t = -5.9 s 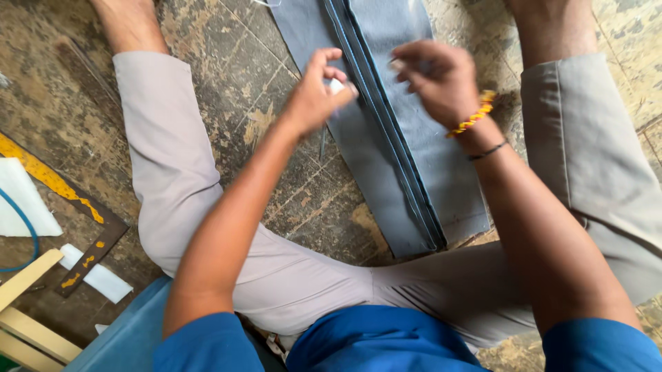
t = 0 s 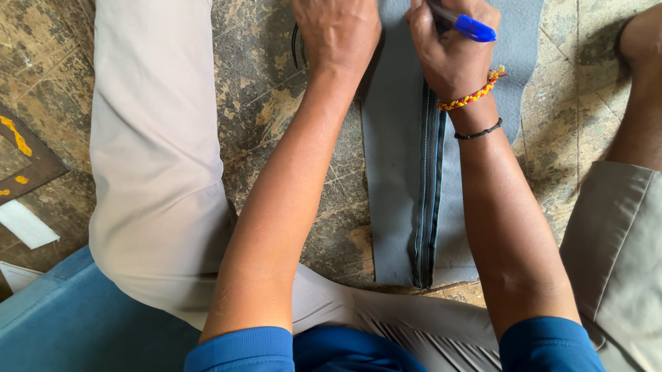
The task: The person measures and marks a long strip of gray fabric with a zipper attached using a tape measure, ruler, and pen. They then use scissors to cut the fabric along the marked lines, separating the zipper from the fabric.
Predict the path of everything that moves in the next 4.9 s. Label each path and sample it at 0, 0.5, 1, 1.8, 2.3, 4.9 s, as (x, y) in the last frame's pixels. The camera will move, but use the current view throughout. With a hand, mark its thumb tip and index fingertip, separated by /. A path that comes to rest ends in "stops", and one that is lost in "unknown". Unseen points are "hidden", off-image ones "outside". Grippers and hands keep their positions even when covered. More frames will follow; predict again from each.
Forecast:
blue-capped ballpoint pen: (453, 19) (447, 17) (463, 66) (516, 122) (439, 148) (398, 50)
gray fabric strip with zipper: (424, 93) (424, 93) (424, 93) (424, 93) (424, 93) outside
right hand: (425, 6)/(416, 11) (419, 2)/(419, 0) (446, 65)/(453, 35) (487, 115)/(497, 101) (420, 148)/(426, 132) (393, 70)/(385, 42)

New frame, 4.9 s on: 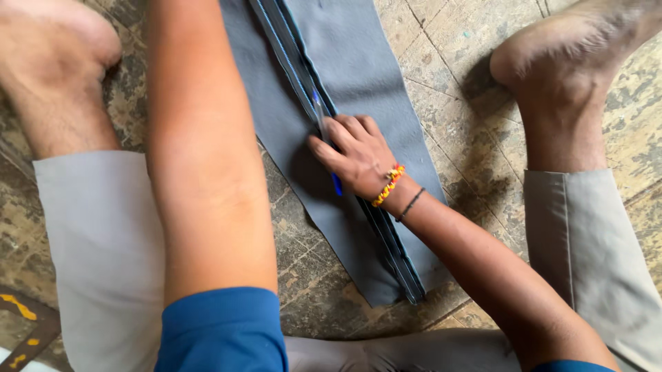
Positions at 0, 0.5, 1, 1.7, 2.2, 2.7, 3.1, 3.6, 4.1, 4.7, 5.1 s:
blue-capped ballpoint pen: (327, 143) (328, 182) (430, 168) (448, 354) (353, 305) (374, 290) (354, 309) (353, 301) (354, 306) stops
long brown straight ruler: hidden hidden hidden outside outside (134, 105) (244, 136) (262, 133) (261, 133) (264, 147) (265, 147)
gray fabric strip with zipper: (295, 57) (304, 81) (331, 141) stops
right hand: (330, 158)/(313, 141) (317, 188)/(307, 165) (421, 141)/(418, 125) (433, 342)/(441, 345) (372, 300)/(360, 283) (378, 295)/(375, 280) (350, 322)/(367, 302) (351, 314)/(368, 296) (351, 317)/(370, 301) stops

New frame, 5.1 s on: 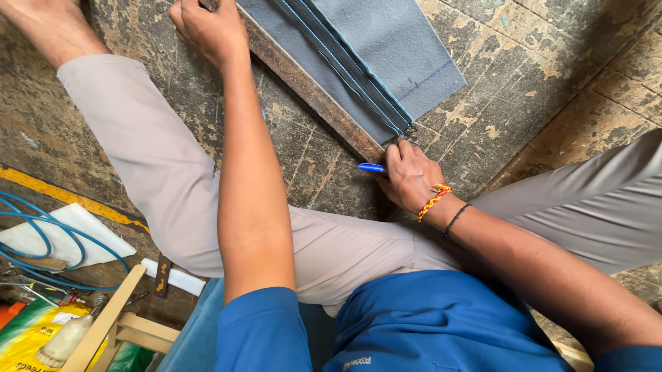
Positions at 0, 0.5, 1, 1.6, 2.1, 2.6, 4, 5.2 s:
blue-capped ballpoint pen: (378, 168) (425, 121) (429, 101) (423, 101) (426, 98) (430, 95) (429, 99) outside
long brown straight ruler: (233, 16) (250, 30) (269, 45) (255, 38) (250, 27) (239, 9) (242, 12) (243, 1)
left hand: outside (225, 4)/(200, 7) (399, 159)/(362, 154) (392, 159)/(357, 156) (395, 155)/(359, 152) (399, 153)/(360, 149) (290, 44)/(250, 44) (271, 30)/outside
right hand: (379, 181)/(392, 157) (404, 134)/(429, 127) (401, 121)/(419, 120) (398, 122)/(412, 121) (401, 118)/(414, 116) (404, 117)/(418, 116) (404, 123)/(419, 123) outside

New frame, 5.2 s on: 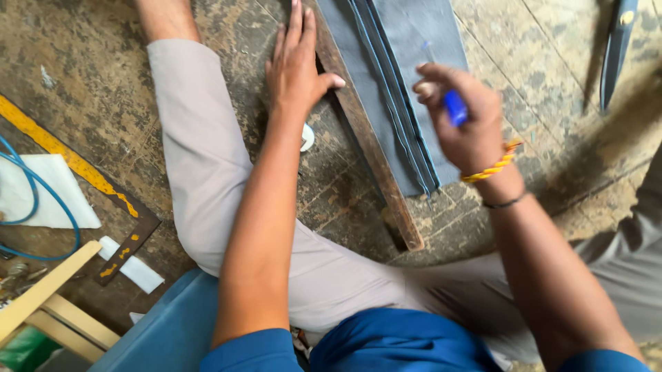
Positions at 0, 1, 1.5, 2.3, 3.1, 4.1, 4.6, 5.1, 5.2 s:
blue-capped ballpoint pen: (445, 87) (392, 50) (389, 45) (377, 47) (378, 45) hidden hidden outside (363, 37)
long brown straight ruler: (323, 46) (321, 36) (321, 36) (321, 36) (321, 36) (304, 0) (305, 2) (310, 11) (315, 19)
left hand: (334, 76)/(304, 13) (325, 79)/(327, 88) (317, 65)/(312, 65) (323, 74)/(325, 78) (320, 74)/(320, 82) (342, 83)/(308, 8) stops
right hand: (424, 87)/(422, 74) (375, 65)/(376, 38) (374, 63)/(375, 35) (369, 68)/(362, 43) (369, 68)/(362, 42) unknown

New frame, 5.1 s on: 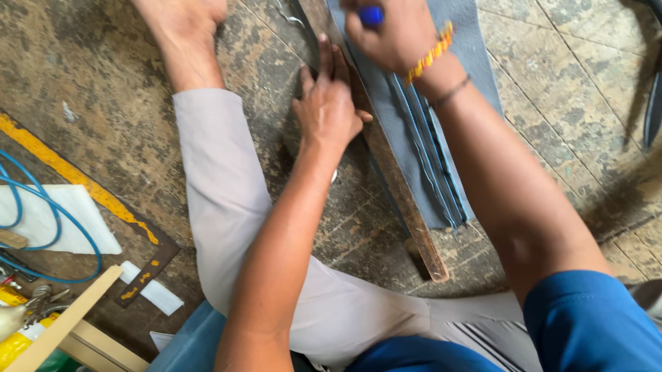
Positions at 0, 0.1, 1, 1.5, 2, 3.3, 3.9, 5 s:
blue-capped ballpoint pen: (369, 16) (391, 78) (463, 266) (466, 274) (419, 215) (477, 190) (476, 191) (510, 199)
long brown straight ruler: (333, 46) (338, 54) (367, 121) (361, 113) (348, 87) (409, 62) (411, 66) (423, 101)
left hand: (367, 117)/(333, 44) (366, 116)/(333, 45) (396, 182)/(375, 131) (394, 176)/(372, 128) (376, 120)/(345, 114) (431, 88)/(387, 75) stops
right hand: (360, 31)/(357, 26) (379, 78)/(375, 67) (451, 257)/(446, 243) (454, 272)/(451, 250) (412, 246)/(418, 218) (453, 224)/(473, 193) (454, 225)/(475, 194) (465, 236)/(489, 226)

